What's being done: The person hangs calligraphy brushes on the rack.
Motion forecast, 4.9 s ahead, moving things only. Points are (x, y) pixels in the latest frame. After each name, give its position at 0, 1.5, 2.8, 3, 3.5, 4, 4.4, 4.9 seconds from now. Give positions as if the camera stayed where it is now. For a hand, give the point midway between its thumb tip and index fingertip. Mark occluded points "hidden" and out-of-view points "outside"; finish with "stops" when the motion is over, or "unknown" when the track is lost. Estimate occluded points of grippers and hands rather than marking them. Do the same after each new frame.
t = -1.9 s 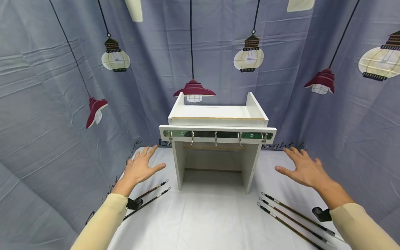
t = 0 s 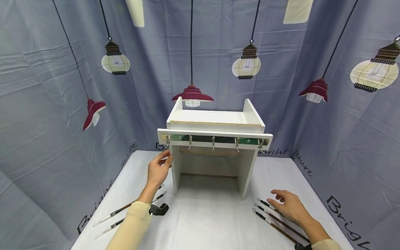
brown calligraphy brush with black ends: (294, 221) (296, 223) (294, 208) (293, 204) (287, 195) (283, 193) (279, 190) (275, 187)
right hand: (274, 197) (277, 207) (279, 195) (280, 191) (278, 182) (278, 175) (278, 173) (277, 172)

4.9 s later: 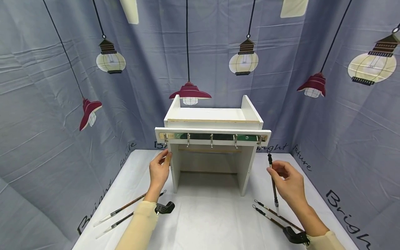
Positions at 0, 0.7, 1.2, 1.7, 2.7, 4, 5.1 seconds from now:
brown calligraphy brush with black ends: (274, 183) (267, 182) (264, 182) (262, 181) (254, 176) stops
right hand: (276, 168) (270, 167) (267, 166) (266, 165) (262, 164) (272, 172) (281, 193)

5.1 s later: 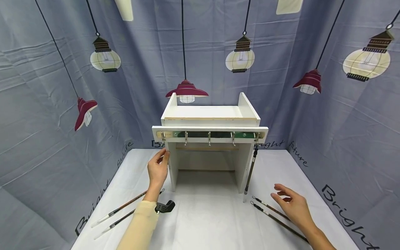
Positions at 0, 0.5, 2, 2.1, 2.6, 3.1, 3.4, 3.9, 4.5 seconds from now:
brown calligraphy brush with white band: (286, 217) (286, 217) (286, 216) (286, 216) (286, 217) (286, 217) (287, 215) (287, 212) (287, 207)
right hand: (278, 189) (276, 197) (273, 204) (272, 204) (271, 205) (271, 205) (271, 202) (272, 197) (273, 190)

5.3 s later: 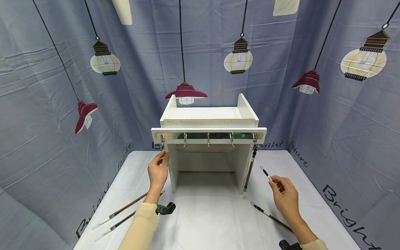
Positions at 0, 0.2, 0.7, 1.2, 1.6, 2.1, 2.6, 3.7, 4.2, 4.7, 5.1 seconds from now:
brown calligraphy brush with white band: (284, 201) (284, 199) (282, 195) (279, 194) (272, 190) (263, 187) (253, 185) (241, 179) (241, 179) (239, 180) (235, 178)
right hand: (276, 181) (276, 178) (275, 173) (273, 170) (271, 167) (262, 164) (251, 165) (242, 163) (241, 162) (239, 161) (237, 161)

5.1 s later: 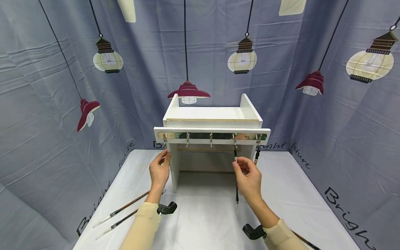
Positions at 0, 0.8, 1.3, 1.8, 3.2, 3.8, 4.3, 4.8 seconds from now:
brown calligraphy brush with white band: (237, 178) (231, 171) stops
right hand: (240, 162) (237, 159) (237, 160) (240, 160) (262, 185) (274, 196) (271, 204) (270, 209)

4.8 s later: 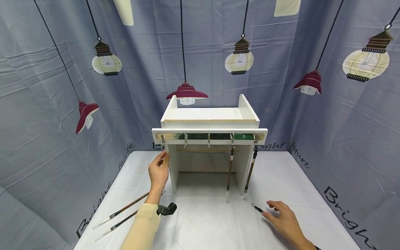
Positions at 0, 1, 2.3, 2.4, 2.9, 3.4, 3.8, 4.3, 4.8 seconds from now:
brown calligraphy brush with black ends: (284, 226) (285, 227) (286, 223) (285, 222) (282, 216) (277, 212) (269, 205) (257, 200) (245, 194)
right hand: (269, 209) (271, 213) (269, 205) (268, 204) (266, 198) (262, 191) (256, 185) (249, 180) (242, 177)

